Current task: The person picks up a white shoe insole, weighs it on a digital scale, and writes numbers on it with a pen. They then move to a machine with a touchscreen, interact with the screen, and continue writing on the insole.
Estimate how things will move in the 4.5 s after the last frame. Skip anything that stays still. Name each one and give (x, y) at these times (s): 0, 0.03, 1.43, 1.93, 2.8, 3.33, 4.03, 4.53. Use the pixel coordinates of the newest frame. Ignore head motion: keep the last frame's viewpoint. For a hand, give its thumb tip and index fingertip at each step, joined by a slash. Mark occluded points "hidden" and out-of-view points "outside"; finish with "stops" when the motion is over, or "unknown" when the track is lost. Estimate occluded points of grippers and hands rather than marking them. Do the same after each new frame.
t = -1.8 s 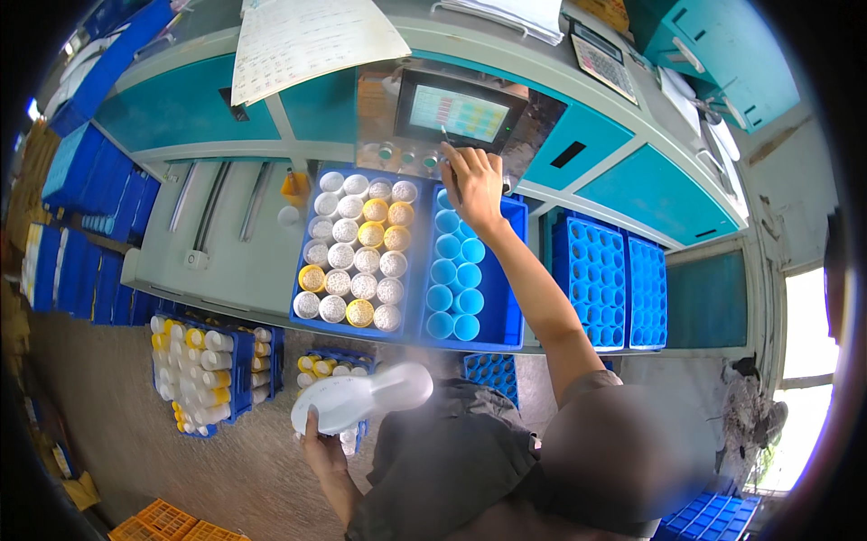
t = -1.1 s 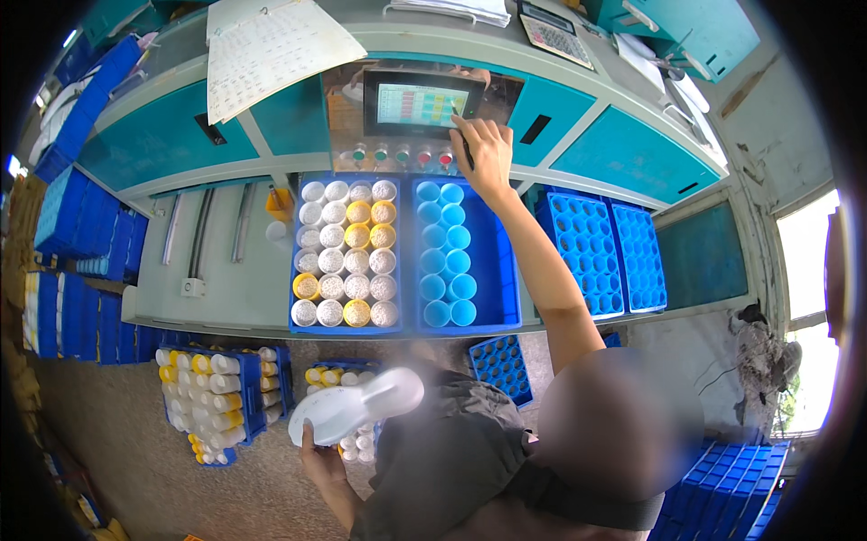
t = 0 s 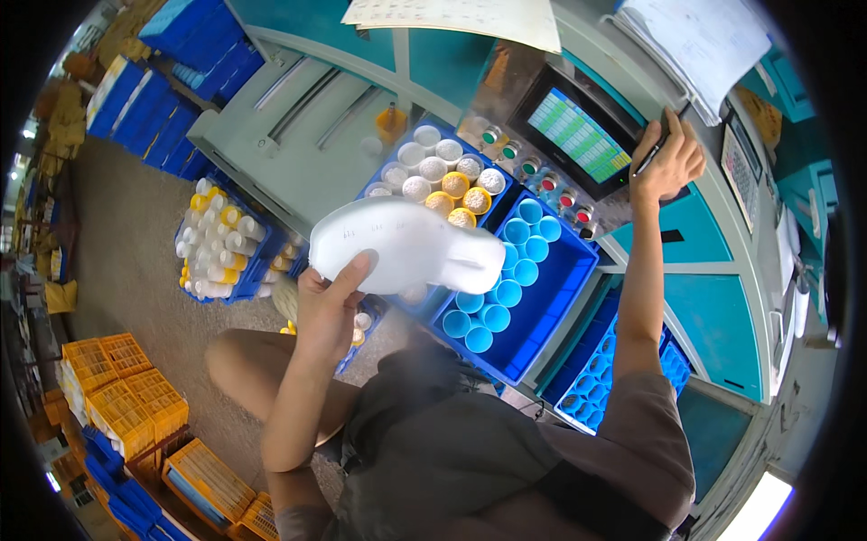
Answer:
white shoe insole: (404, 249) (404, 253) (418, 171) (411, 145) (413, 153) (420, 154) (425, 200) (428, 185)
black pen: (650, 154) (648, 157) (562, 166) (569, 183) (543, 176) (541, 182) (572, 214) (585, 220)
left hand: (358, 259)/(362, 242) (362, 259)/(365, 242) (404, 128)/(403, 130) (382, 103)/(385, 105) (386, 113)/(391, 114) (394, 114)/(400, 115) (397, 136)/(403, 138) (387, 136)/(395, 130)
right hand: (653, 119)/(667, 109) (653, 120)/(667, 109) (562, 149)/(563, 133) (571, 165)/(570, 151) (545, 159)/(543, 145) (545, 168)/(544, 155) (574, 193)/(577, 182) (587, 202)/(591, 190)

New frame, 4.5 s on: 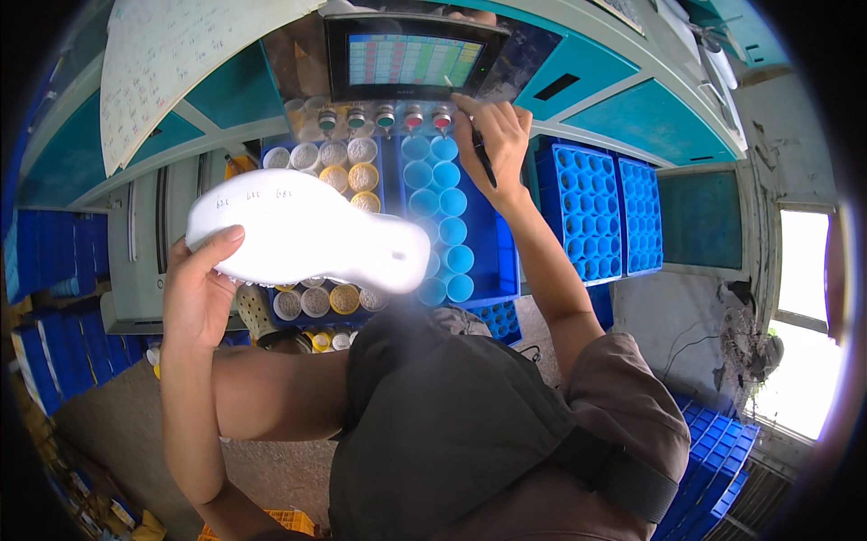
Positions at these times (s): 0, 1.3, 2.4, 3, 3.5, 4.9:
white shoe insole: (306, 233) (281, 220) (285, 220) (290, 225) (296, 233) (297, 232)
black pen: (473, 134) (450, 114) (444, 118) (448, 109) (486, 120) (470, 124)
left hand: (233, 232)/(237, 209) (219, 224)/(226, 206) (220, 219)/(228, 204) (230, 223)/(235, 207) (239, 235)/(242, 215) (246, 242)/(249, 220)
right hand: (462, 114)/(459, 102) (441, 107)/(439, 87) (441, 107)/(433, 90) (444, 100)/(439, 82) (477, 111)/(478, 93) (463, 115)/(460, 93)

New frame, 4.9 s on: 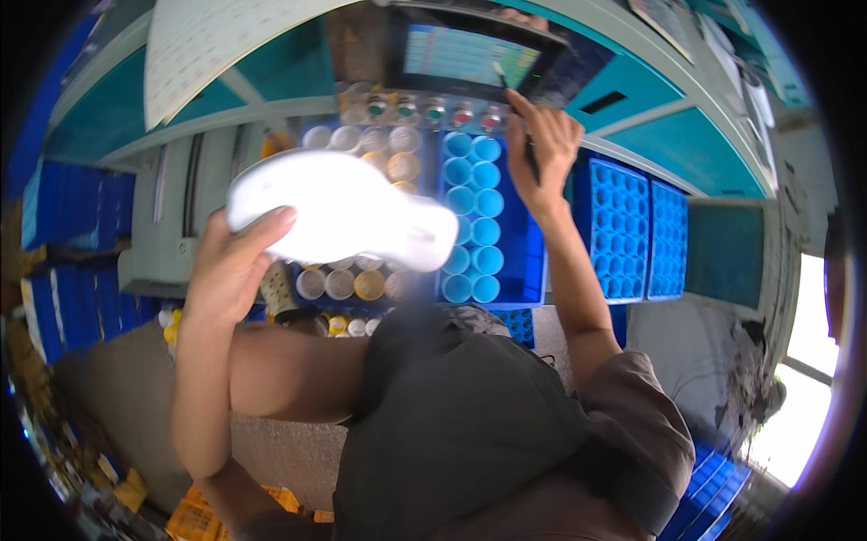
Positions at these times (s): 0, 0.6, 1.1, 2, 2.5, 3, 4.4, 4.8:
black pen: (520, 127) (514, 120) (502, 114) (496, 129) (497, 113) (534, 126) (519, 127) (514, 123)
left hand: (286, 213)/(290, 193) (285, 214)/(288, 190) (282, 210)/(284, 188) (273, 206)/(276, 187) (275, 202)/(276, 187) (273, 201)/(276, 186) (278, 214)/(279, 186) (283, 216)/(281, 189)
right hand: (514, 118)/(514, 95) (511, 119)/(509, 99) (503, 110)/(497, 90) (495, 120)/(488, 104) (496, 110)/(492, 93) (532, 118)/(530, 104) (517, 125)/(514, 106) (509, 125)/(508, 104)

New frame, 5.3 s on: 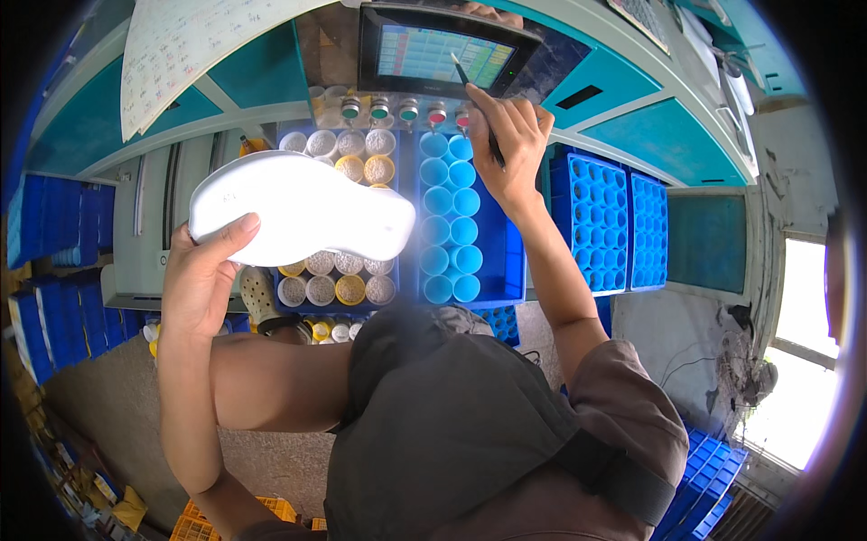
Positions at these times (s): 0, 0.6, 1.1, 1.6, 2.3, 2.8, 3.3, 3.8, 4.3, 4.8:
white shoe insole: (301, 210) (302, 212) (303, 214) (303, 217) (309, 217) (311, 217) (310, 211) (305, 204) (298, 205) (322, 201)
black pen: (481, 111) (463, 110) (471, 125) (502, 123) (494, 129) (501, 137) (493, 133) (488, 133) (430, 199) (444, 207)
left hand: (247, 219)/(248, 195) (248, 215)/(247, 194) (246, 215)/(246, 194) (245, 217)/(243, 196) (246, 214)/(245, 195) (244, 216)/(245, 195) (245, 218)/(246, 192) (253, 218)/(253, 189) (255, 218)/(256, 188) (280, 227)/(269, 180)
right hand: (475, 112)/(475, 90) (462, 109)/(456, 95) (472, 121)/(465, 106) (503, 120)/(498, 105) (497, 126)/(491, 109) (504, 130)/(498, 118) (495, 128)/(489, 112) (487, 134)/(481, 118) (432, 190)/(409, 183) (456, 191)/(424, 194)

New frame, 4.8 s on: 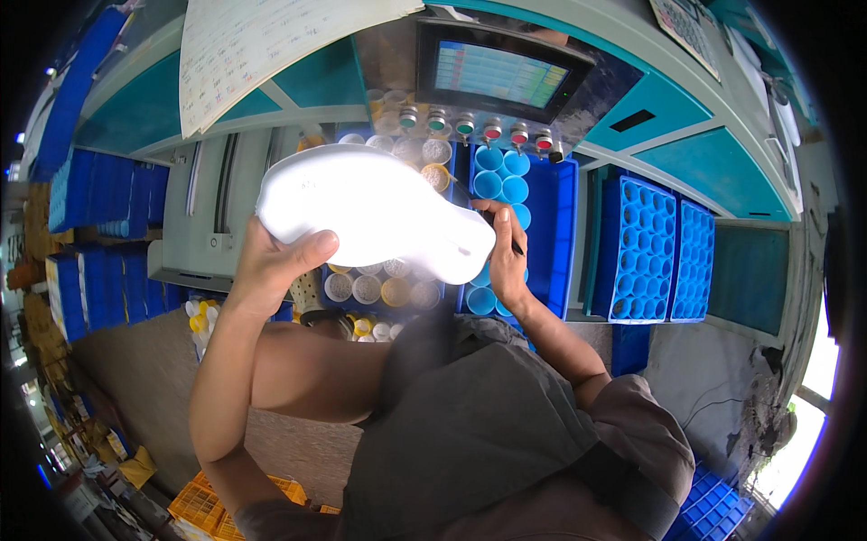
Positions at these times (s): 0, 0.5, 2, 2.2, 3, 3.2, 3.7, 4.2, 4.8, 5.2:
white shoe insole: (375, 211) (403, 204) (350, 214) (342, 201) (379, 190) (381, 188) (385, 190) (386, 201) (375, 208) (375, 209)
black pen: (493, 223) (515, 215) (549, 189) (580, 197) (524, 218) (503, 217) (518, 214) (535, 240) (530, 253) (534, 258)
left hand: (334, 233)/(326, 185) (381, 214)/(369, 171) (314, 218)/(324, 185) (318, 207)/(320, 174) (375, 207)/(356, 172) (385, 206)/(365, 171) (388, 211)/(371, 168) (397, 234)/(379, 172) (394, 244)/(379, 179) unknown
right hand: (506, 209)/(475, 208) (533, 207)/(502, 208) (544, 190)/(540, 176) (580, 187)/(564, 194) (568, 246)/(475, 148) (528, 224)/(441, 153) (473, 179)/(461, 167) (437, 190)/(469, 195) (425, 196)/(462, 205) (425, 205)/(462, 211)

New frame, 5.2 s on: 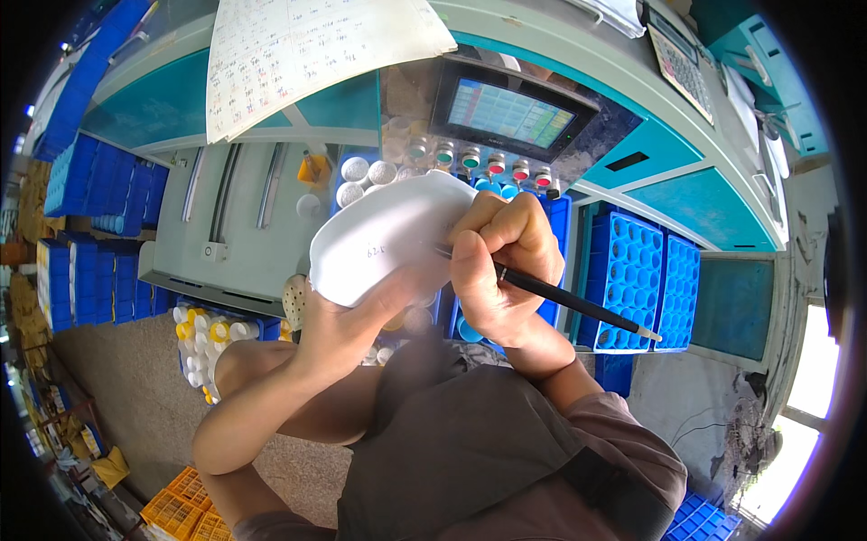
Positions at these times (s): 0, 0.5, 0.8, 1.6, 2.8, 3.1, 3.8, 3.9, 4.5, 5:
white shoe insole: (398, 237) (397, 238) (398, 238) (396, 239) (415, 220) stops
black pen: (545, 291) (544, 288) (544, 288) (541, 283) (494, 472) (501, 471) (501, 480) (501, 478) (499, 471) (495, 468)
right hand: (453, 239)/(482, 246) (449, 235)/(481, 241) (448, 235)/(481, 241) (454, 234)/(485, 241) (451, 486)/outside (441, 488)/outside (439, 501)/outside (439, 501)/outside (436, 488)/outside (433, 482)/outside

